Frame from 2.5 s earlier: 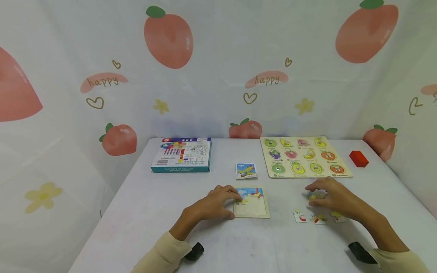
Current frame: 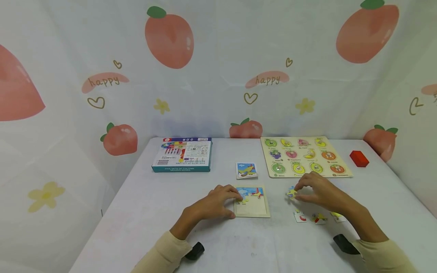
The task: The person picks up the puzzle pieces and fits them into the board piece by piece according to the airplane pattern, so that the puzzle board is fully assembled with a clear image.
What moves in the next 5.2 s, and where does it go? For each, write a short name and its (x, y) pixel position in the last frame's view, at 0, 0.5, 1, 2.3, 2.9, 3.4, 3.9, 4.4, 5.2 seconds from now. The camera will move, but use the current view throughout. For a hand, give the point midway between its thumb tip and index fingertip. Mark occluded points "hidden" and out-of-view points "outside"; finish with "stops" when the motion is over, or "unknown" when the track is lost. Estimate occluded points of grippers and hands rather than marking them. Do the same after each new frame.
yellow and blue airplane body puzzle piece: (292, 193) (274, 192) (260, 196) (250, 200) stops
right hand: (293, 198) (276, 196) (263, 198) (252, 204) (250, 204) (250, 204) (250, 203) (250, 203) (271, 200)

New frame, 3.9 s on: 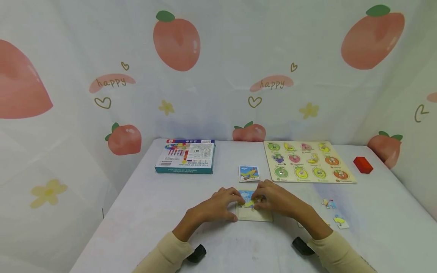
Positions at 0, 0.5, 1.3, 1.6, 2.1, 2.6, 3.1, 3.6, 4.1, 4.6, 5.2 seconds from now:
light blue edge puzzle piece: (329, 204) (329, 204) (329, 204) (329, 204) (329, 204) (330, 204) (330, 204) (330, 205) (324, 203) (302, 204) (278, 204)
right hand: (252, 207) (252, 207) (273, 204) (293, 206) (324, 206) (332, 207) (331, 208) (332, 209) (326, 207) (303, 206) (279, 206)

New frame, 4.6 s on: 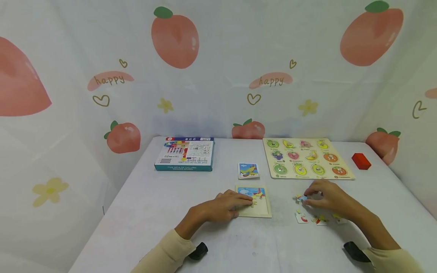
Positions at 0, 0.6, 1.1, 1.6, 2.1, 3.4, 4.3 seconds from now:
light blue edge puzzle piece: (301, 199) (277, 200) (264, 200) stops
right hand: (302, 203) (279, 203) (265, 203) (262, 204) stops

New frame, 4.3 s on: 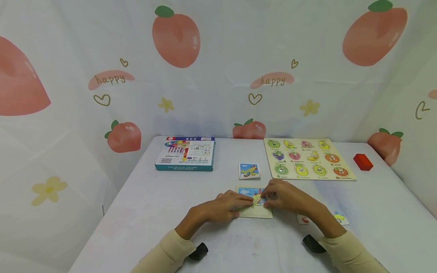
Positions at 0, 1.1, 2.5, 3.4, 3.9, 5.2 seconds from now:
white and red corner puzzle piece: (303, 219) (303, 219) (303, 219) (303, 219) (302, 218) (283, 211)
right hand: (261, 204) (262, 204) (293, 216) (304, 224) (303, 224) (285, 215)

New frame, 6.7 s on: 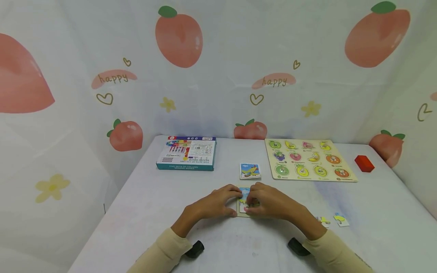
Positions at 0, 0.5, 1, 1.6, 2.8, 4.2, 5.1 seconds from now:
right hand: (246, 212) (246, 212) (245, 212) (243, 212) (244, 209) (305, 217) (321, 225)

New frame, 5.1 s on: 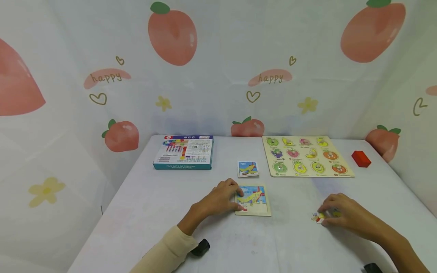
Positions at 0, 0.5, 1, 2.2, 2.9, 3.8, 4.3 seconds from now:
yellow, red and white wing puzzle piece: (319, 218) (319, 218) (318, 217) (272, 208) (256, 206) (252, 207) (251, 206)
right hand: (319, 221) (322, 222) (322, 222) (274, 212) (259, 210) (254, 212) (251, 211)

